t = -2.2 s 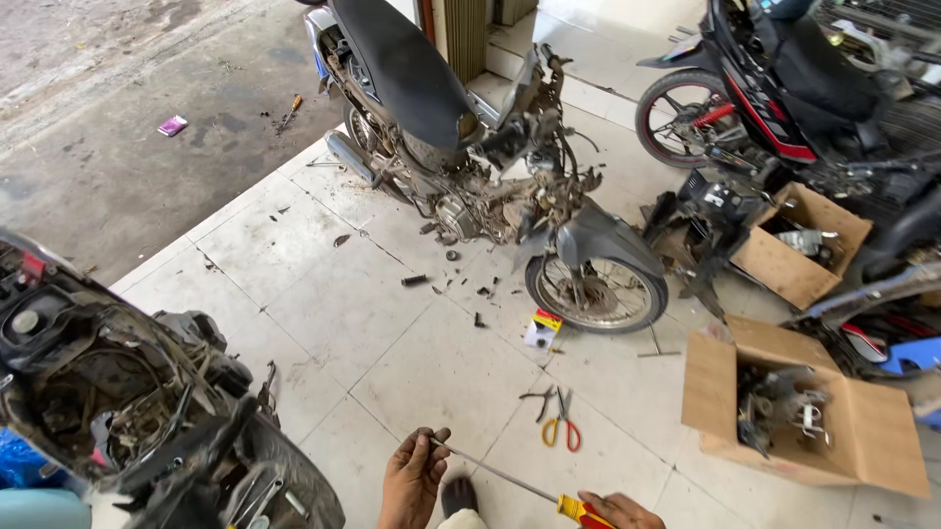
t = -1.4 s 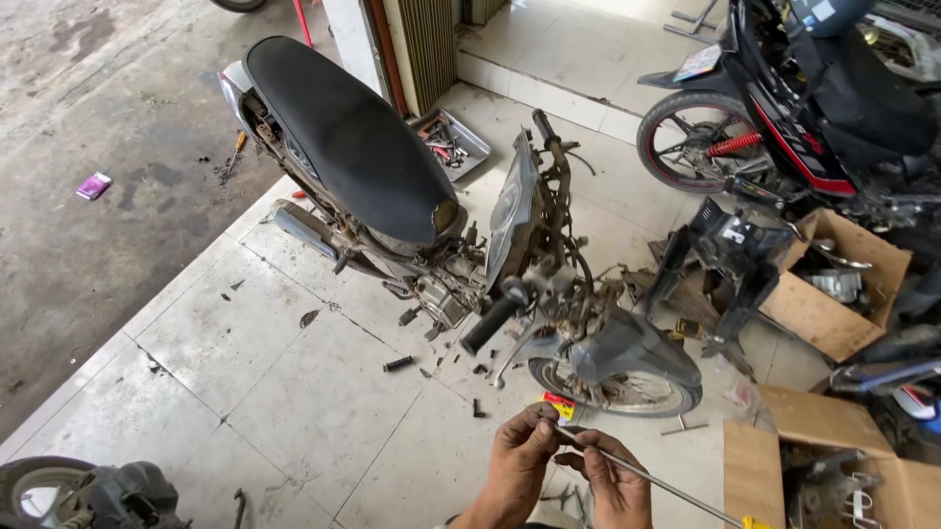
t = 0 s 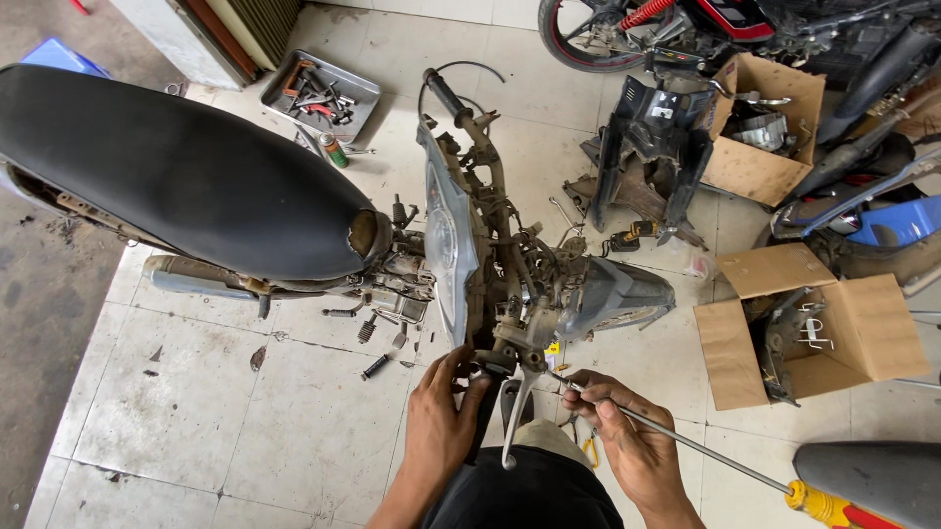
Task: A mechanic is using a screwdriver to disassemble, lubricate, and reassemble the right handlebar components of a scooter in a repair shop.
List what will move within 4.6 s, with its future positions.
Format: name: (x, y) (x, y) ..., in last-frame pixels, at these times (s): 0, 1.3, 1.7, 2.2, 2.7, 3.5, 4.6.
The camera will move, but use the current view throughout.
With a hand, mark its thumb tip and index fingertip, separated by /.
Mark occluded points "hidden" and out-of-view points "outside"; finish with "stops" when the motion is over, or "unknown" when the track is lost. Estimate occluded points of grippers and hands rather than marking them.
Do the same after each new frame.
long screwdriver with yellow and red handle: (743, 469) (734, 458) (726, 457) (709, 453) (711, 443) (639, 388) (573, 437)
black rubber throttle grip: (482, 404) (484, 393) (487, 384) (482, 402) (477, 421) (481, 386) hidden
left hand: (485, 382)/(469, 351) (502, 370)/(490, 362) (510, 381)/(487, 357) (516, 378)/(482, 365) (511, 372)/(503, 360) (513, 372)/(497, 366) (466, 394)/(478, 377)
right hand: (604, 413)/(581, 402) (602, 404)/(583, 398) (594, 403)/(576, 397) (583, 402)/(566, 393) (582, 395)/(560, 392) (590, 380)/(571, 381) (529, 431)/(513, 426)

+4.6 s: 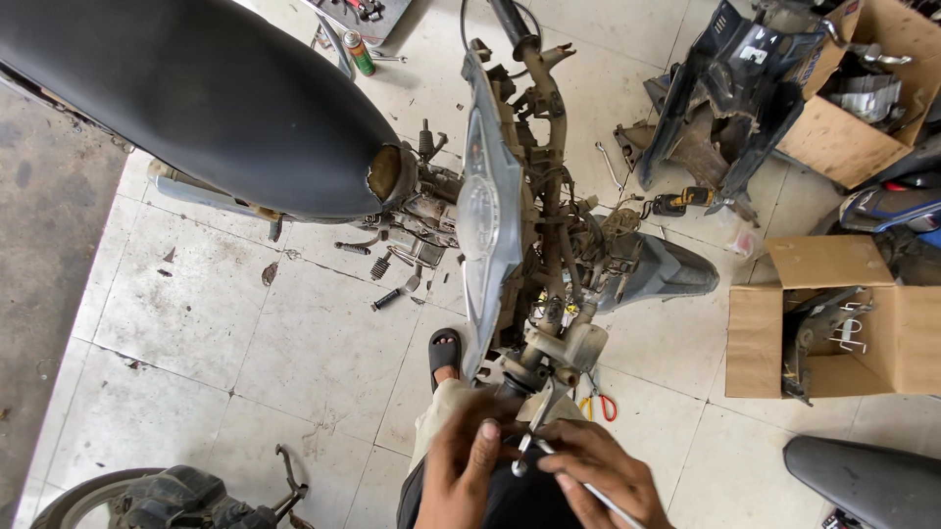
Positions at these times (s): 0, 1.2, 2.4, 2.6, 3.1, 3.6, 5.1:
black rubber throttle grip: hidden (496, 424) (492, 425) (494, 426) (495, 410) (499, 415) (512, 404)
left hand: (494, 429)/(507, 400) (475, 433)/(488, 410) (511, 414)/(514, 373) (511, 418)/(517, 385) (515, 421)/(508, 360) (534, 406)/(518, 374) (546, 408)/(526, 367)
right hand: (560, 484)/(541, 471) (466, 509)/(442, 503) (522, 368)/(494, 335) (584, 387)/(566, 372) (543, 409)/(531, 417) (519, 397)/(524, 399) (530, 398)/(539, 393)

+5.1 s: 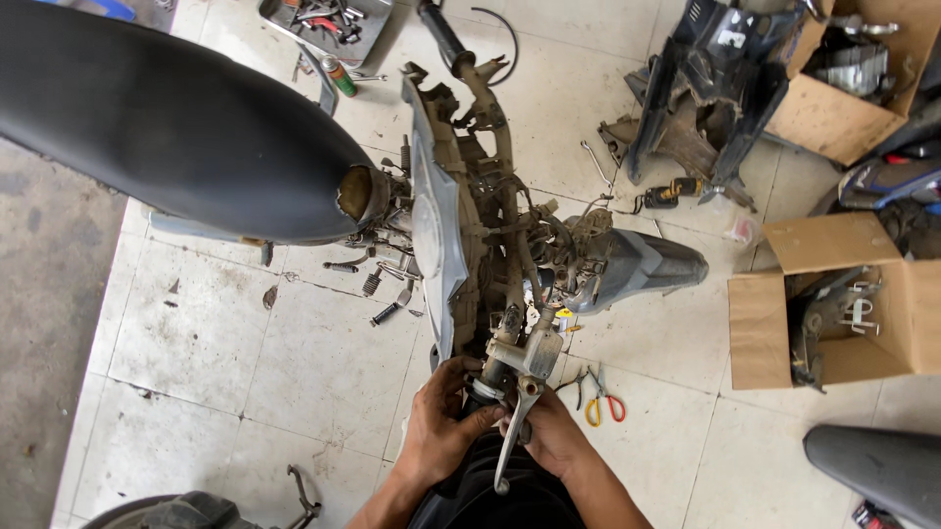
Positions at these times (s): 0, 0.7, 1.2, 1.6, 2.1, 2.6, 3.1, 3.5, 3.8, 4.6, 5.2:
black throttle housing cover: hidden (517, 396) (492, 398) (472, 380) (484, 378) (486, 373) (478, 380) (485, 378) (491, 377) (473, 388) (471, 386)
black rubber throttle grip: (473, 411) (461, 449) stops
left hand: (507, 413)/(488, 373) (503, 414)/(486, 364) (492, 413)/(488, 360) (484, 412)/(487, 362) (485, 414)/(488, 358) (483, 415)/(490, 352) (488, 415)/(490, 353) (490, 414)/(487, 352) (487, 413)/(487, 355) (476, 402)/(475, 379) (487, 403)/(472, 378)
right hand: (507, 402)/(516, 397) (517, 412)/(522, 390) (494, 413)/(502, 403) (471, 399)/(476, 392) (503, 409)/(483, 387) (508, 406)/(482, 374) (500, 403)/(473, 377) (511, 413)/(487, 382) (541, 426)/(498, 389) (501, 412)/(507, 391) (494, 420)/(487, 413)

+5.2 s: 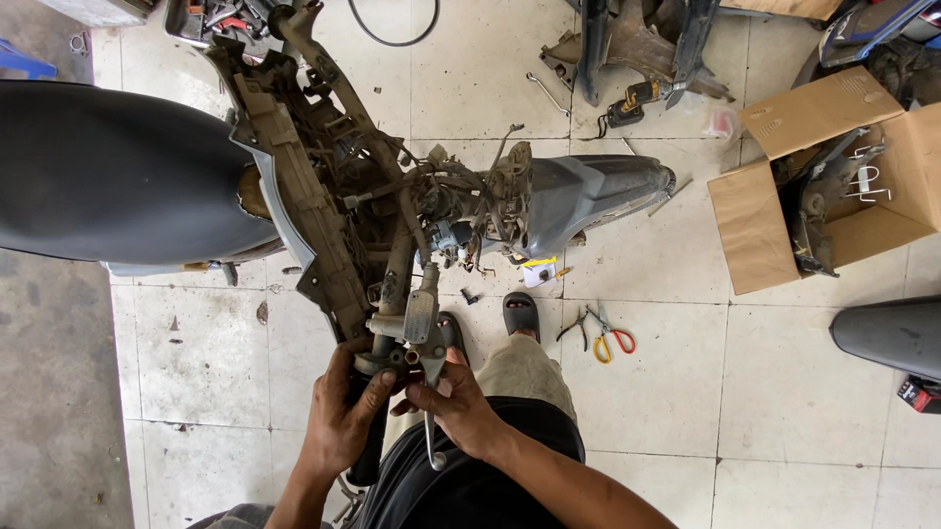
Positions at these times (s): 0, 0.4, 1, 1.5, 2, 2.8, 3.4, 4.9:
black rubber throttle grip: (369, 438) (375, 437) (380, 442) (378, 453) (383, 443) (383, 436) (387, 424) (376, 432)
left hand: (389, 380)/(379, 358) (395, 380)/(384, 361) (406, 377)/(389, 358) (400, 392)/(379, 341) (400, 387)/(379, 346) (402, 383)/(374, 350) (415, 370)/(385, 342) (401, 385)/(377, 336)
right hand: (409, 394)/(402, 389) (412, 414)/(407, 392) (446, 375)/(430, 358) (383, 381)/(362, 377) (384, 378)/(371, 387) (351, 385)/(358, 399) (341, 377)/(341, 376) outside

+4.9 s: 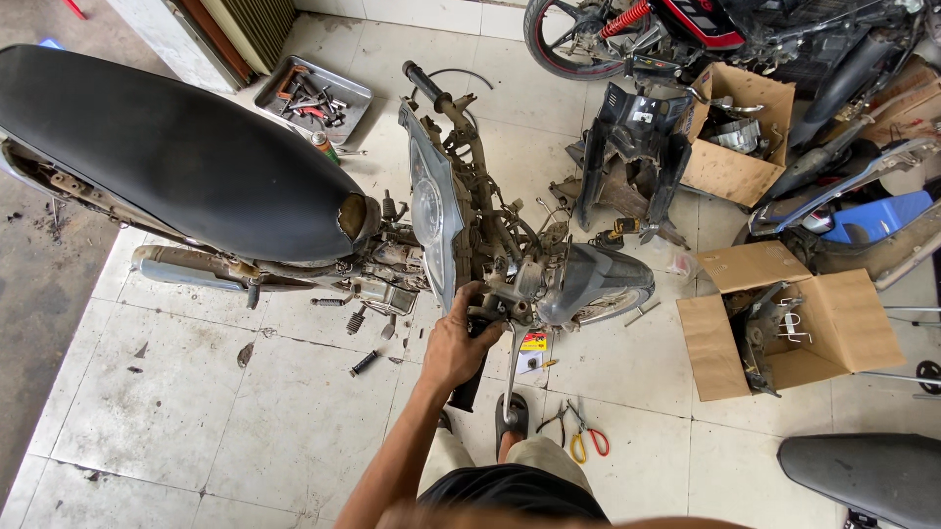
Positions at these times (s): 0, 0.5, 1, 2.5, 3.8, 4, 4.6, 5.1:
long screwdriver with yellow and red handle: hidden hidden hidden (575, 249) (543, 238) (548, 241) (551, 248) (548, 236)
left hand: (502, 335)/(487, 297) (501, 331)/(500, 304) (500, 328)/(503, 312) stops

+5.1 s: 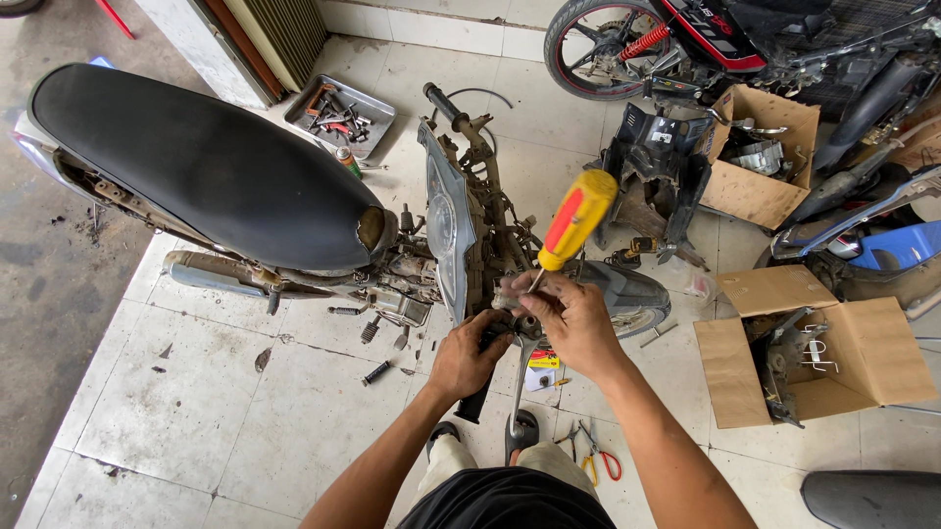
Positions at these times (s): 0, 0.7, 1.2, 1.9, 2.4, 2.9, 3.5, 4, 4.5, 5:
long screwdriver with yellow and red handle: (556, 253) (556, 262) (548, 266) (548, 266) (541, 271) (560, 262) (520, 259) (536, 279) (509, 279) (515, 270)
black rubber throttle grip: (476, 389) (477, 389) (475, 390) (476, 390) (475, 390) (476, 390) (476, 382) (477, 368) stops
left hand: (514, 343)/(510, 327) (513, 343)/(510, 326) (512, 343)/(510, 326) (513, 344)/(510, 327) (513, 344)/(509, 329) (512, 340)/(512, 326) (512, 318)/(514, 323) (499, 363)/(465, 322) (494, 368)/(472, 330) (494, 367)/(476, 331)
right hand: (519, 303)/(510, 296) (513, 305)/(516, 295) (513, 306)/(515, 304) (516, 305)/(520, 305) (513, 305)/(529, 298) (524, 299)/(520, 295) (522, 310)/(540, 229) (597, 264)/(549, 220) (549, 278)/(539, 279) (525, 242)/(539, 227)

